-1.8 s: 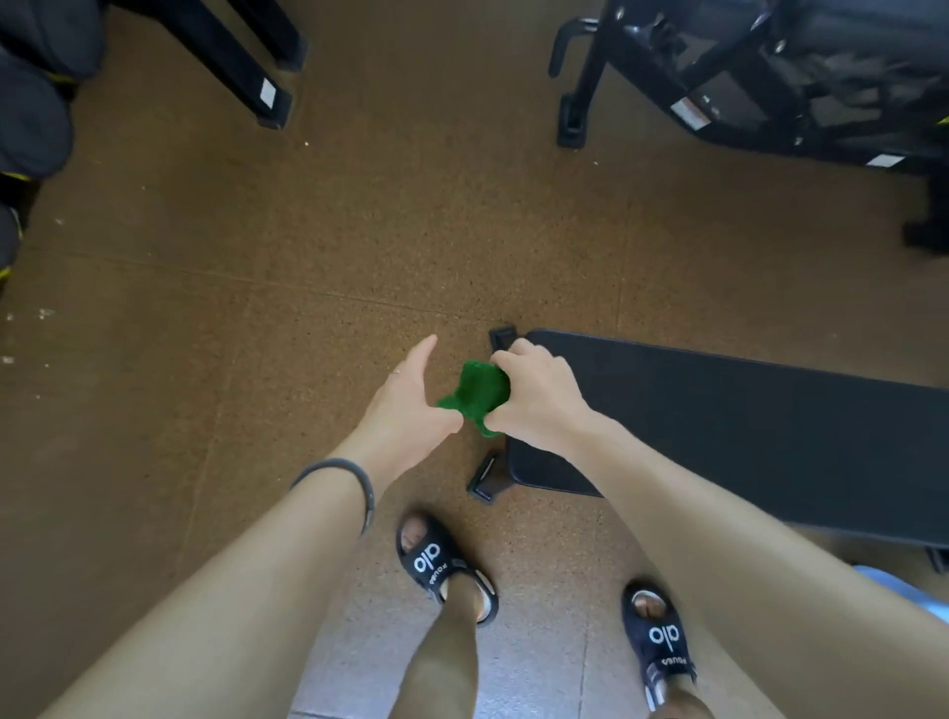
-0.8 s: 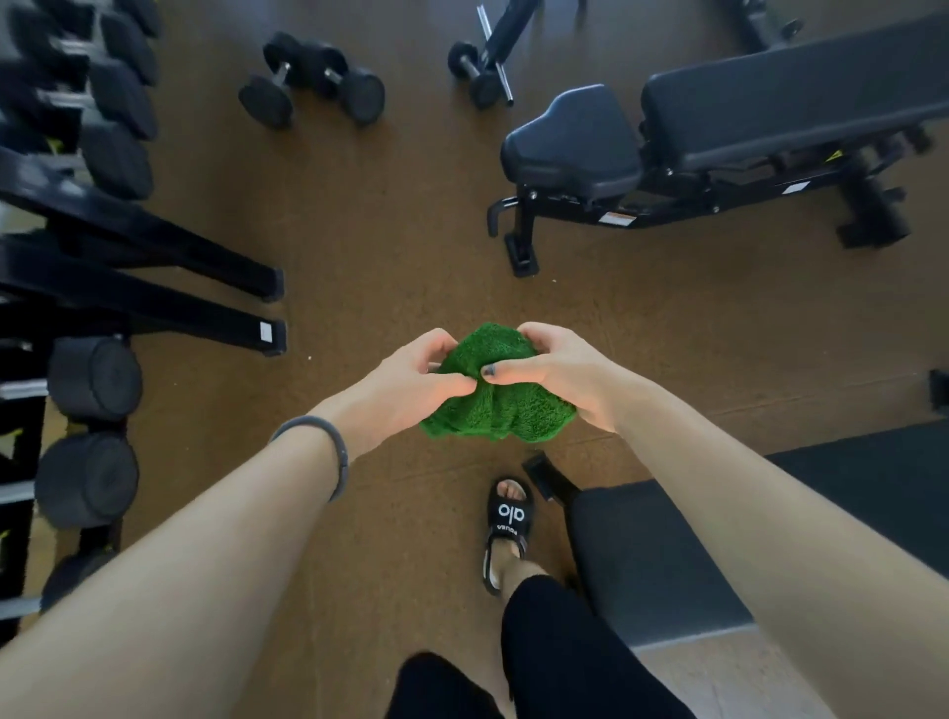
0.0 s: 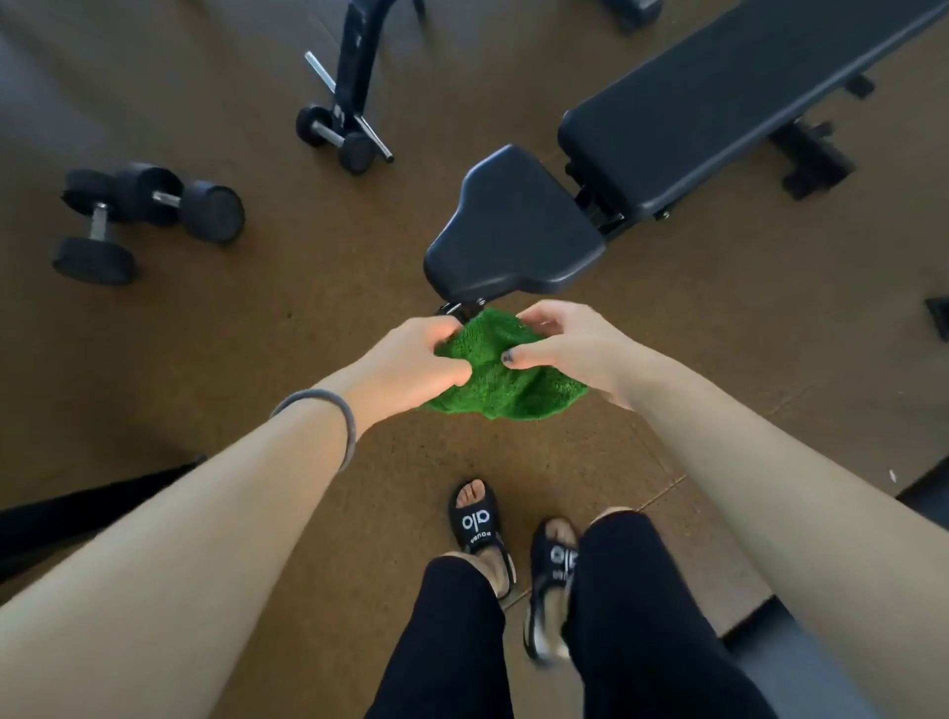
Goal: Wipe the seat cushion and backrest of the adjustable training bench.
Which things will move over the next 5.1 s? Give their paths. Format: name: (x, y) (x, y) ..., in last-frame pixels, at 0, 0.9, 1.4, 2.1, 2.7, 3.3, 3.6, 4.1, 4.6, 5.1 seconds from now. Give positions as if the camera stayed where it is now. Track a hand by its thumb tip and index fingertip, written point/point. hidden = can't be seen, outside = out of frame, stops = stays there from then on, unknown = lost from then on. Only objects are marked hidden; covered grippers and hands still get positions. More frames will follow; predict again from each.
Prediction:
green cleaning cloth: (500, 369) (491, 214) (499, 209) (485, 253) (470, 198) (469, 205) (472, 245) (525, 255) (565, 250) (547, 248)
left hand: (462, 371)/(475, 364) (512, 224)/(509, 192) (517, 217)/(519, 186) (497, 247)/(505, 218) (467, 195)/(457, 180) (465, 208)/(451, 203) (490, 253)/(487, 223) (535, 275)/(544, 236) (571, 270)/(586, 237) (556, 259)/(562, 232)
right hand: (506, 359)/(503, 332) (546, 222)/(547, 206) (550, 220)/(550, 210) (555, 218)/(556, 203) (554, 219)/(555, 207) (553, 219)/(553, 208) (555, 219)/(551, 211) (596, 217)/(577, 220) (623, 230)/(596, 226) (611, 225)/(592, 225)

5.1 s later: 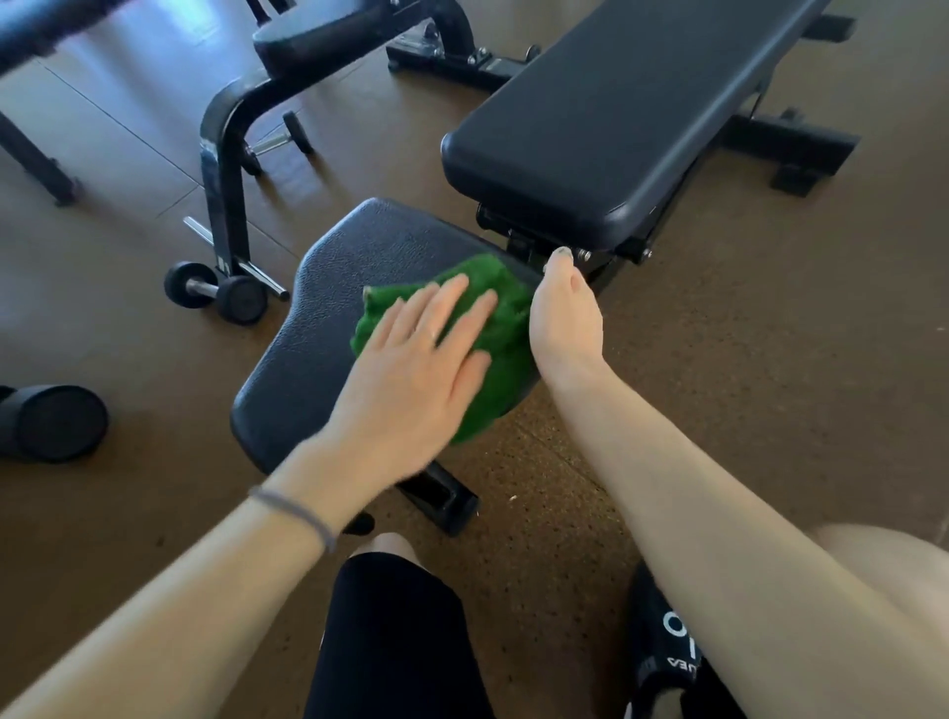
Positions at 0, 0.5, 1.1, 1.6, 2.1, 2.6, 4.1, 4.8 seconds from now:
green cleaning cloth: (460, 334) (481, 289) (336, 253) (360, 238) (476, 324) (518, 285) (518, 168) (550, 110)
left hand: (480, 349)/(480, 297) (512, 292)/(524, 259) (319, 245)/(302, 230) (375, 228)/(351, 206) (493, 337)/(510, 290) (541, 250)/(512, 274) (492, 149)/(502, 170) (589, 102)/(568, 84)
right hand: (567, 258)/(536, 274) (574, 241)/(528, 256) (571, 262)/(524, 275) (576, 261)/(528, 270) (568, 250)/(548, 255) (567, 236)/(557, 250) (700, 69)/(663, 80) (641, 91)/(620, 91)

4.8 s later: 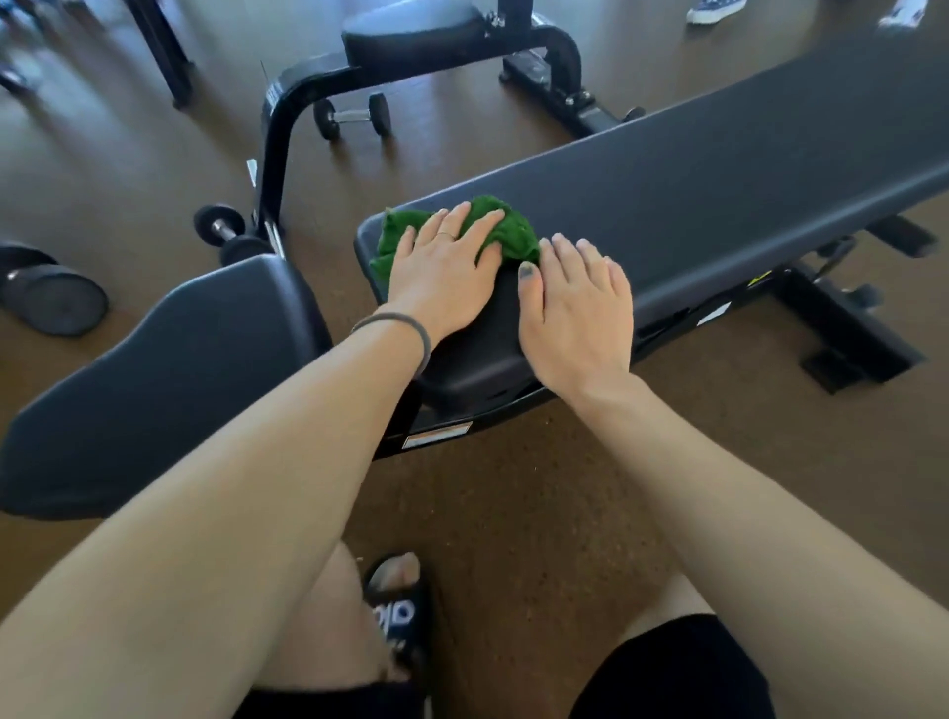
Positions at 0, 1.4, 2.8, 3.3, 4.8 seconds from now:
green cleaning cloth: (457, 240) (433, 263) (485, 285) (563, 230) (579, 160)
left hand: (493, 249)/(496, 216) (426, 263)/(429, 240) (514, 318)/(522, 278) (585, 249)/(604, 212) (583, 176)/(595, 145)
right hand: (533, 266)/(546, 245) (574, 229)/(563, 245) (587, 230)/(568, 240) (695, 189)/(681, 211) (704, 198)/(676, 211)

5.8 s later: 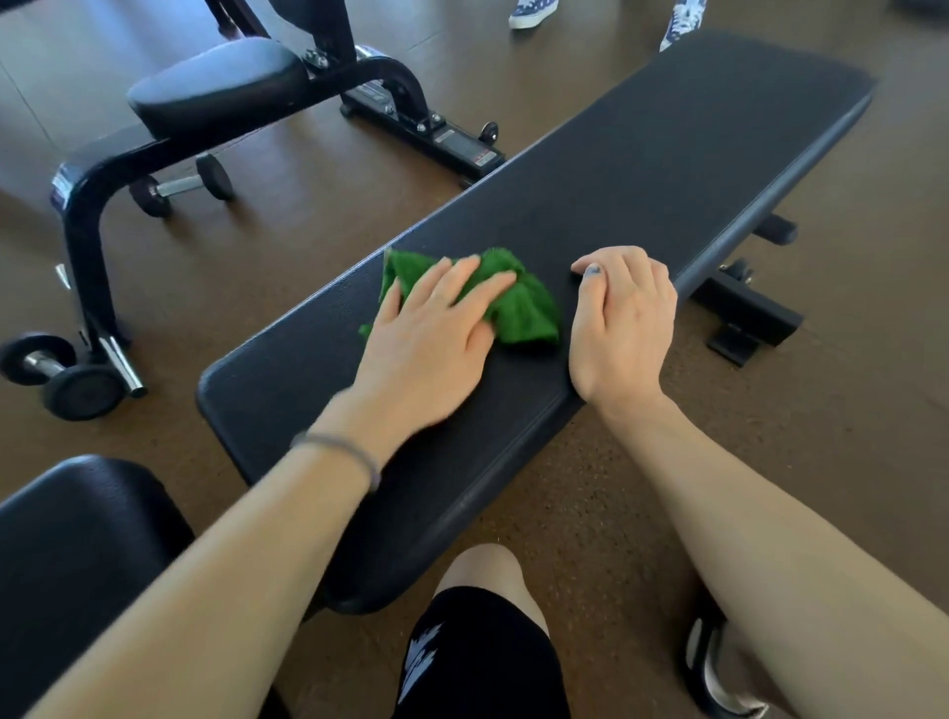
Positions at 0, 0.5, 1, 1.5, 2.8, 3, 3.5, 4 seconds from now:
green cleaning cloth: (467, 299) (507, 315) (580, 310) (614, 274) (656, 246) (621, 200) (576, 150) (576, 141)
left hand: (487, 306)/(506, 261) (542, 338)/(547, 288) (611, 311)/(602, 262) (653, 290)/(631, 250) (685, 272)/(682, 226) (648, 198)/(650, 163) (587, 168)/(593, 135) (591, 160)/(595, 128)
right hand: (609, 270)/(579, 272) (619, 247)/(593, 273) (652, 189)/(641, 194) (668, 179)/(649, 193) (715, 136)/(695, 155) (711, 134)/(696, 154) (718, 135)/(700, 151) (721, 133)/(701, 148)

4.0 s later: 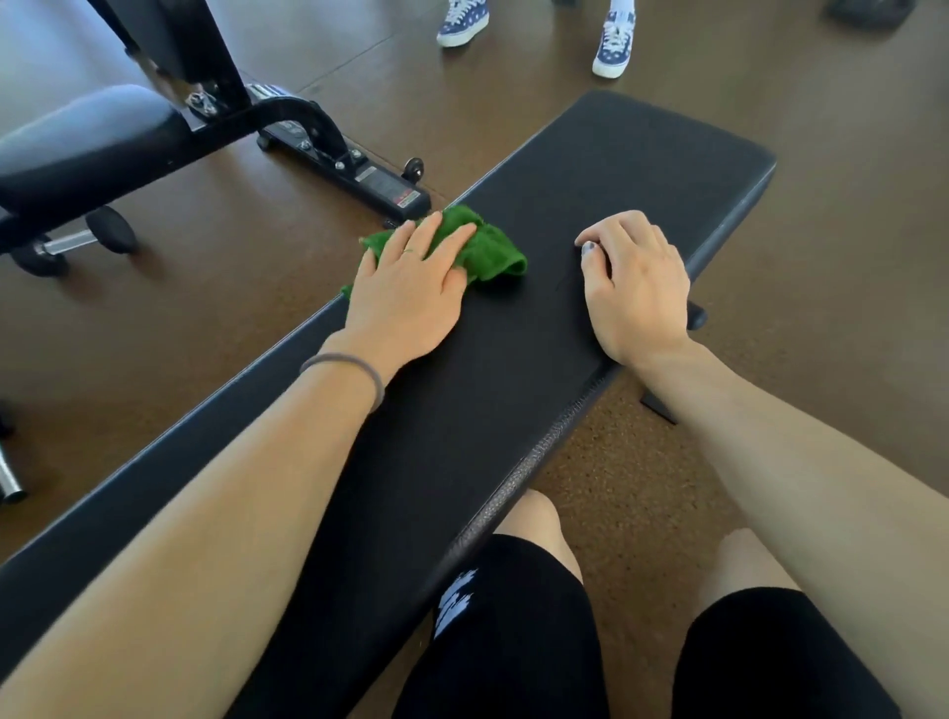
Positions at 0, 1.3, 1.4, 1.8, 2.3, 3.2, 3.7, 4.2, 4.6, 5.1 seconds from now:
green cleaning cloth: (442, 249) (613, 286) (630, 267) (600, 315) (628, 294) (581, 286) (540, 279) (505, 280) (560, 230) (644, 212)
left hand: (458, 273)/(465, 230) (636, 310)/(661, 267) (645, 302)/(667, 255) (632, 337)/(655, 284) (637, 331)/(670, 280) (590, 299)/(610, 249) (543, 299)/(562, 255) (517, 282)/(531, 241) (565, 250)/(586, 204) (657, 240)/(679, 199)
right hand: (598, 243)/(584, 251) (697, 226)/(682, 201) (723, 213)/(711, 191) (746, 210)/(736, 210) (765, 199)/(729, 212) (676, 208)/(735, 213) (676, 220)/(743, 213) (678, 221)/(745, 209) (685, 221)/(743, 213) (747, 222)/(736, 205)

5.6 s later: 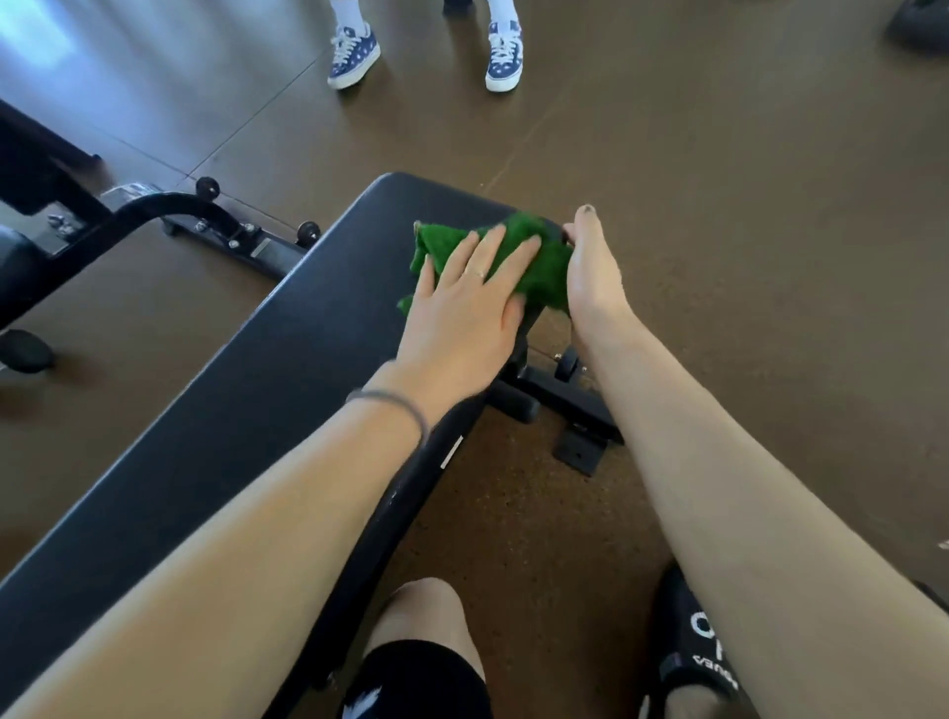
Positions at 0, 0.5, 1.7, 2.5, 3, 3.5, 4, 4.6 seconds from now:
green cleaning cloth: (492, 264) (511, 246) (348, 212) (446, 237) (481, 194) (351, 256) (426, 281) (512, 238)
left hand: (506, 308)/(521, 251) (543, 271)/(552, 222) (334, 235)/(329, 208) (457, 256)/(479, 217) (480, 198)/(493, 184) (362, 284)/(360, 246) (436, 299)/(450, 256) (538, 257)/(545, 223)
right hand: (575, 208)/(555, 233) (570, 169)/(524, 224) (559, 198)/(521, 226) (562, 200)/(521, 221) (566, 196)/(529, 233) (564, 201)/(525, 223) (566, 197)/(528, 220) (587, 186)/(529, 219)

